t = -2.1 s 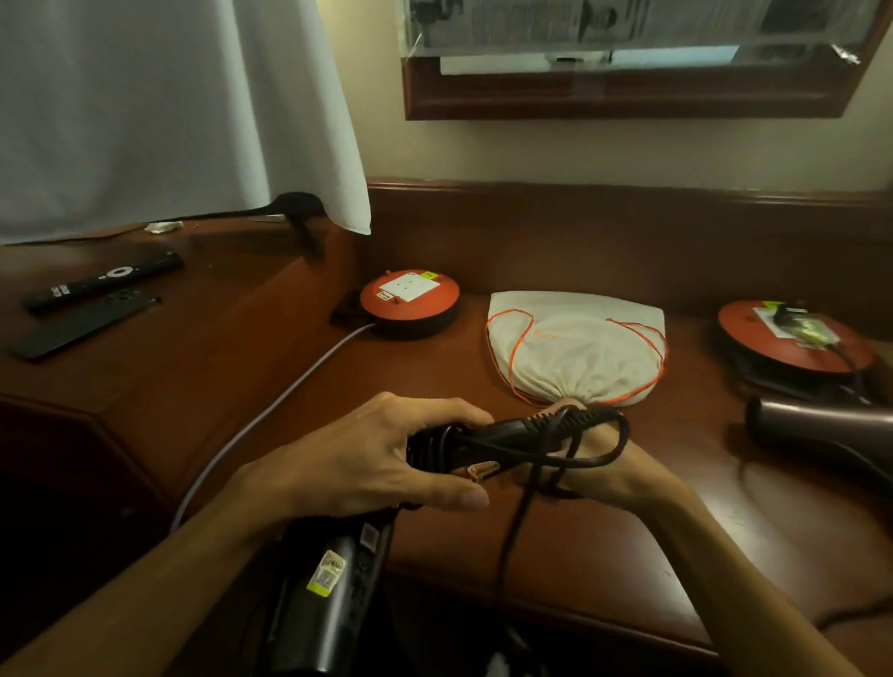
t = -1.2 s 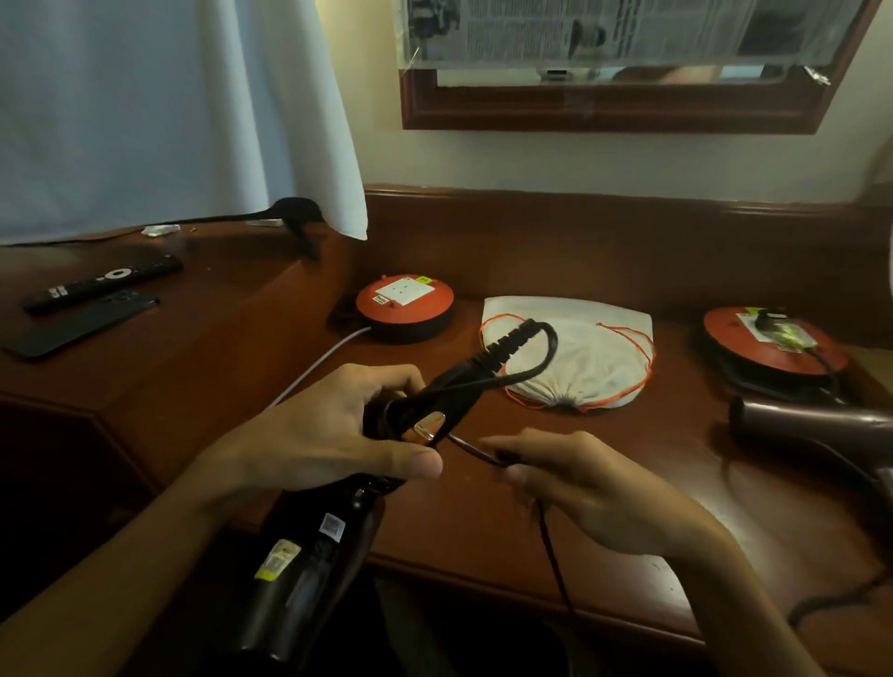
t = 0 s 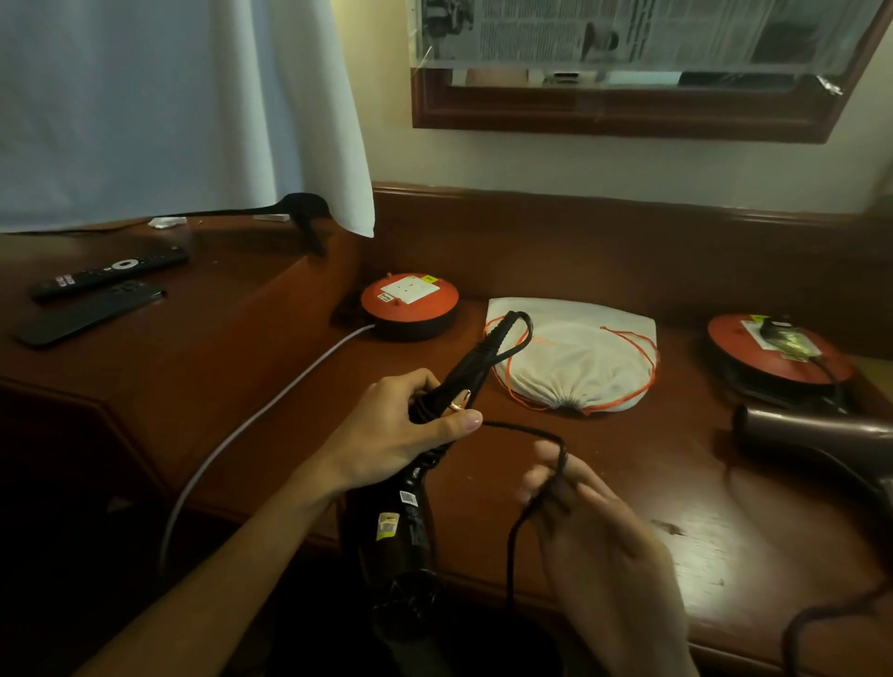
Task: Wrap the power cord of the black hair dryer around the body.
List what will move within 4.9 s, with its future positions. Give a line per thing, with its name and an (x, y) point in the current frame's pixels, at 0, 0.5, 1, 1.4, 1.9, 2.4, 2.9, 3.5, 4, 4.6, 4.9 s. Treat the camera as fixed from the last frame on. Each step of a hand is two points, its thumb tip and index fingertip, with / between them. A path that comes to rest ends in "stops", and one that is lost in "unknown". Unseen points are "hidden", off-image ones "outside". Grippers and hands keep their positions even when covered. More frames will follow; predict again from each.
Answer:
black hair dryer with cord: (407, 472) (387, 491) (375, 482) (380, 493) (389, 511) (383, 510) (380, 503) (371, 525) (364, 486) (377, 484) (385, 491)
left hand: (481, 418)/(454, 415) (482, 441)/(450, 438) (473, 457)/(435, 443) (471, 455)/(425, 453) (499, 483)/(442, 484) (476, 502)/(445, 475) (461, 495)/(444, 464) (470, 539)/(474, 409) (440, 457)/(425, 427) (430, 419)/(423, 420) (451, 424)/(440, 436)
right hand: (576, 486)/(524, 463) (526, 503)/(528, 491) (471, 503)/(464, 541) (455, 531)/(456, 538) (495, 485)/(488, 492) (491, 479)/(489, 472) (519, 544)/(465, 495) (459, 455)/(501, 452) (460, 456)/(460, 469) (471, 483)/(449, 483) (461, 525)/(475, 548)

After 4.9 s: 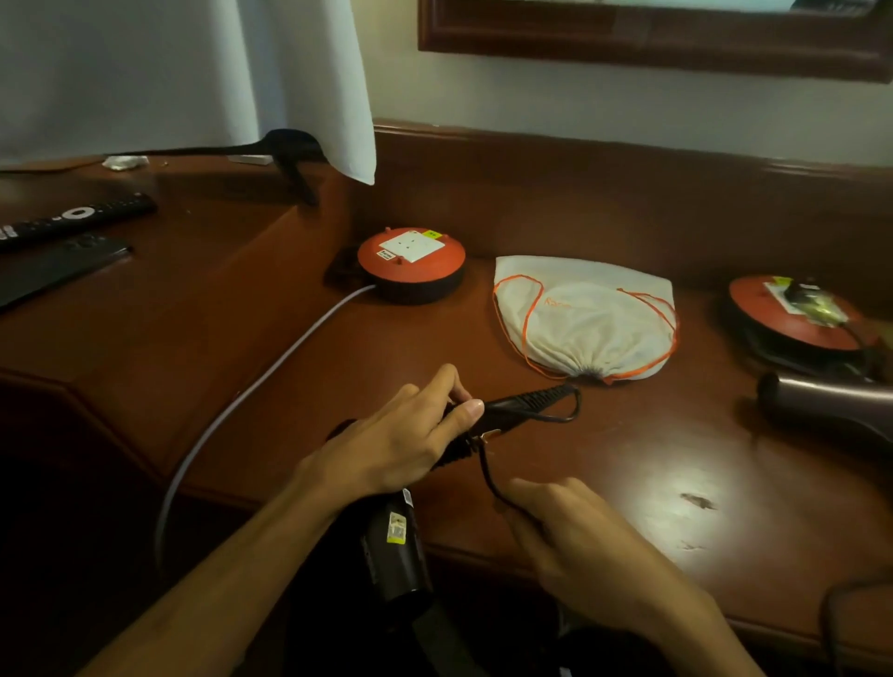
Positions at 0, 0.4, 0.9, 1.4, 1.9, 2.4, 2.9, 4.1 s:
black hair dryer with cord: (412, 477) (415, 501) (411, 497) (420, 498) (434, 471) (451, 481) (439, 490) (429, 492)
left hand: (483, 403)/(469, 415) (513, 433)/(492, 444) (512, 496)/(485, 467) (529, 510)/(547, 386) (519, 424)/(499, 411) (552, 432)/(522, 436) (539, 487)/(536, 458) (536, 489)/(519, 418)
right hand: (498, 513)/(517, 538) (519, 472)/(509, 473) (509, 455)/(510, 452) (507, 443)/(518, 445) (513, 460)/(484, 453) (560, 514)/(548, 523) (556, 409)/(550, 424) (521, 412)/(560, 421)

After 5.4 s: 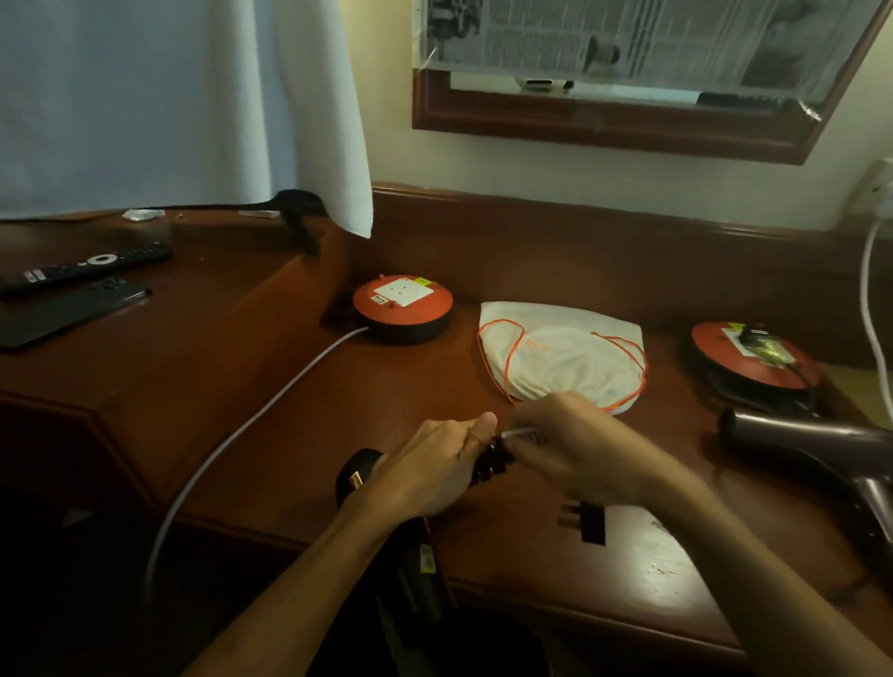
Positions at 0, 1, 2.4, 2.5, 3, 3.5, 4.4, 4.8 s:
black hair dryer with cord: (416, 503) (407, 496) (401, 478) (402, 480) (412, 483) (421, 485) (416, 492) (417, 485)
left hand: (496, 414)/(487, 463) (490, 468)/(487, 412) (471, 416)/(447, 407) (470, 417)/(445, 407) (479, 421)/(457, 406) (484, 436)/(463, 410) (495, 448)/(480, 421) (488, 439)/(474, 415)
right hand: (503, 442)/(508, 462) (471, 432)/(487, 450) (531, 424)/(504, 406) (541, 408)/(517, 401) (565, 390)/(523, 387) (541, 397)/(532, 422) (554, 402)/(526, 409) (530, 427)/(555, 416)

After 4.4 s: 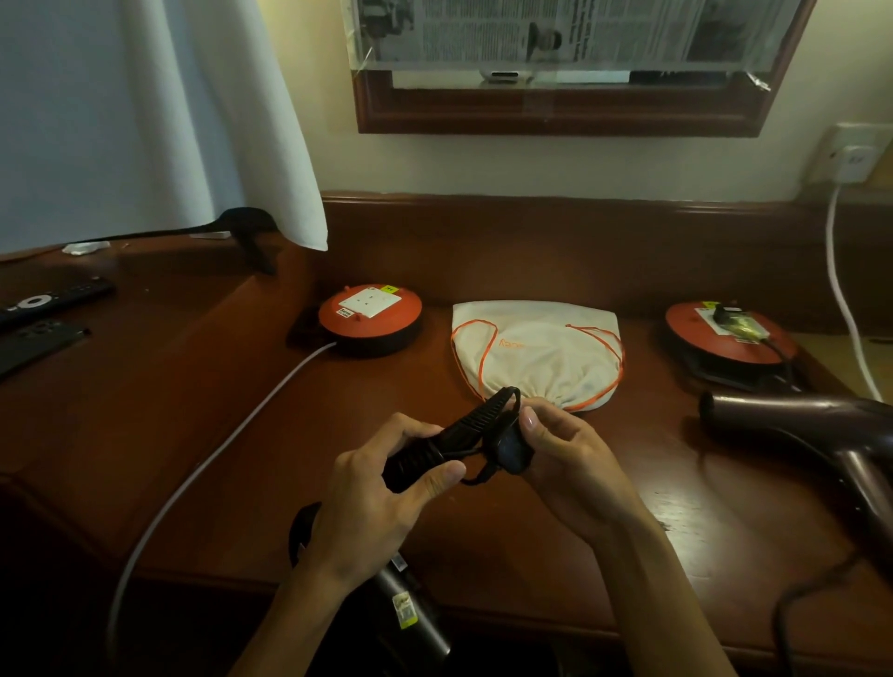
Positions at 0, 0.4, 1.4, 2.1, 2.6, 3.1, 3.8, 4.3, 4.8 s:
black hair dryer with cord: (380, 523) (376, 519) (378, 519) (359, 489) (351, 491) (363, 497) (359, 504) (362, 500) (368, 478)
left hand: (459, 467)/(442, 439) (451, 459)/(435, 434) (507, 509)/(455, 437) (456, 435)/(463, 398) (455, 455)/(462, 426) (482, 486)/(486, 452) (479, 507)/(470, 470) (475, 527)/(475, 480) (458, 519)/(472, 444)
right hand: (519, 411)/(494, 419) (492, 443)/(520, 426) (490, 406)/(499, 424) (493, 445)/(447, 392) (488, 419)/(468, 397) (505, 444)/(495, 442) (498, 452)/(494, 463) (507, 482)/(500, 488) (506, 502)/(490, 490)

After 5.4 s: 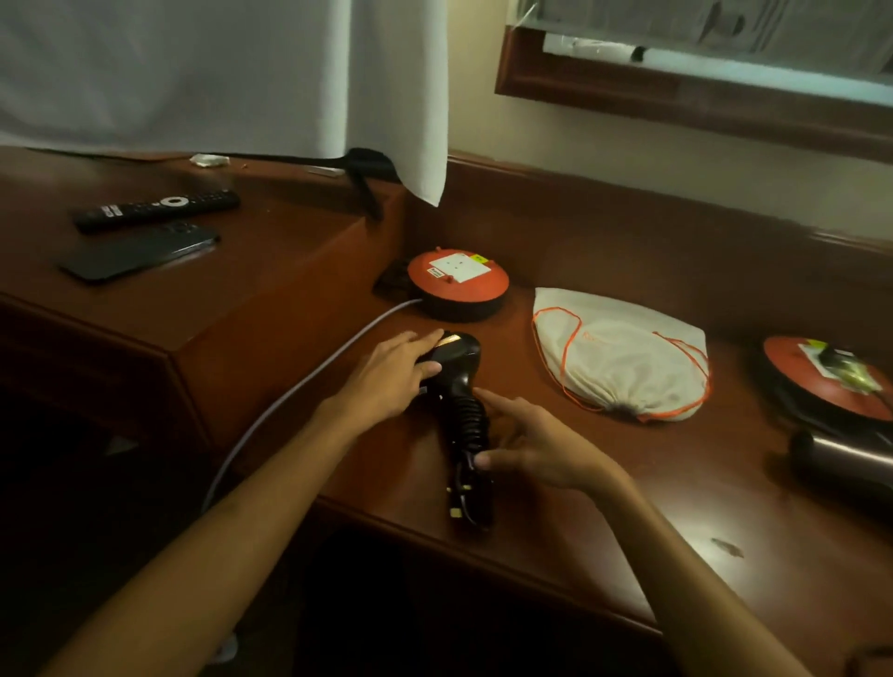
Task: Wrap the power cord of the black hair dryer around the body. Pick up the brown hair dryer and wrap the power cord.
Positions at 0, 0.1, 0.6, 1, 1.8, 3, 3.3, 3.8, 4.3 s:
black hair dryer with cord: (455, 394) (454, 384) (445, 358) (419, 346) stops
brown hair dryer with cord: (848, 466) (848, 466) (848, 466) (848, 466) (848, 466) (848, 466) (848, 466) (848, 466) outside
left hand: (432, 363)/(434, 327) (429, 354)/(439, 318) (433, 320)/(453, 289) (593, 371)/(587, 351) outside/(870, 345) (849, 398)/(809, 340) (854, 395)/(809, 340) (772, 349)/(756, 339) outside/(892, 440)
right hand: (476, 461)/(473, 385) (456, 443)/(463, 370) (423, 382)/(457, 344) (697, 382)/(697, 376) outside (832, 348)/(854, 365) (857, 333)/(879, 347) (785, 397)/(795, 384) outside

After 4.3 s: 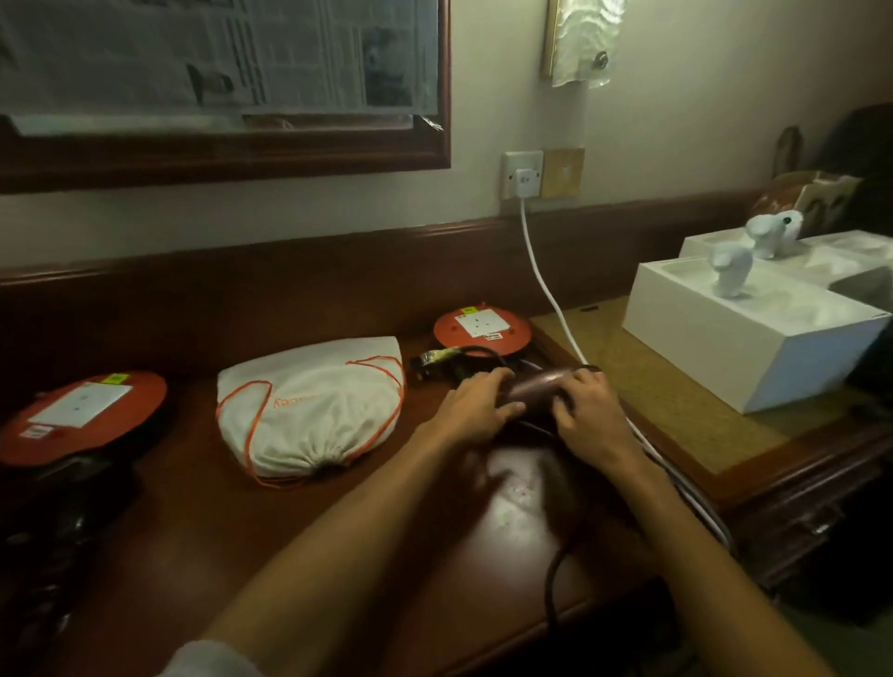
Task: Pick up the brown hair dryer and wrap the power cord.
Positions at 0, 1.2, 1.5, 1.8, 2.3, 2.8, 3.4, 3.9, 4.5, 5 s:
brown hair dryer with cord: (547, 398) (349, 502) (298, 540) (277, 538) (301, 528) (323, 533) (319, 538) (368, 635) (327, 583) (309, 586)
left hand: (523, 408)/(512, 375) (374, 414)/(355, 417) (285, 457)/(272, 468) (251, 471)/(266, 466) (314, 494)/(286, 461) (323, 515)/(286, 447) (314, 529)/(305, 463) (378, 646)/(378, 516) (358, 579)/(369, 522) (319, 613)/(323, 541)
right hand: (556, 399)/(551, 386) (473, 337)/(477, 282) (336, 487)/(322, 508) (289, 544)/(265, 538) (296, 564)/(336, 576) (334, 551)/(375, 576) (423, 637)/(426, 653) (420, 517)/(429, 526) outside (394, 575)/(404, 566)

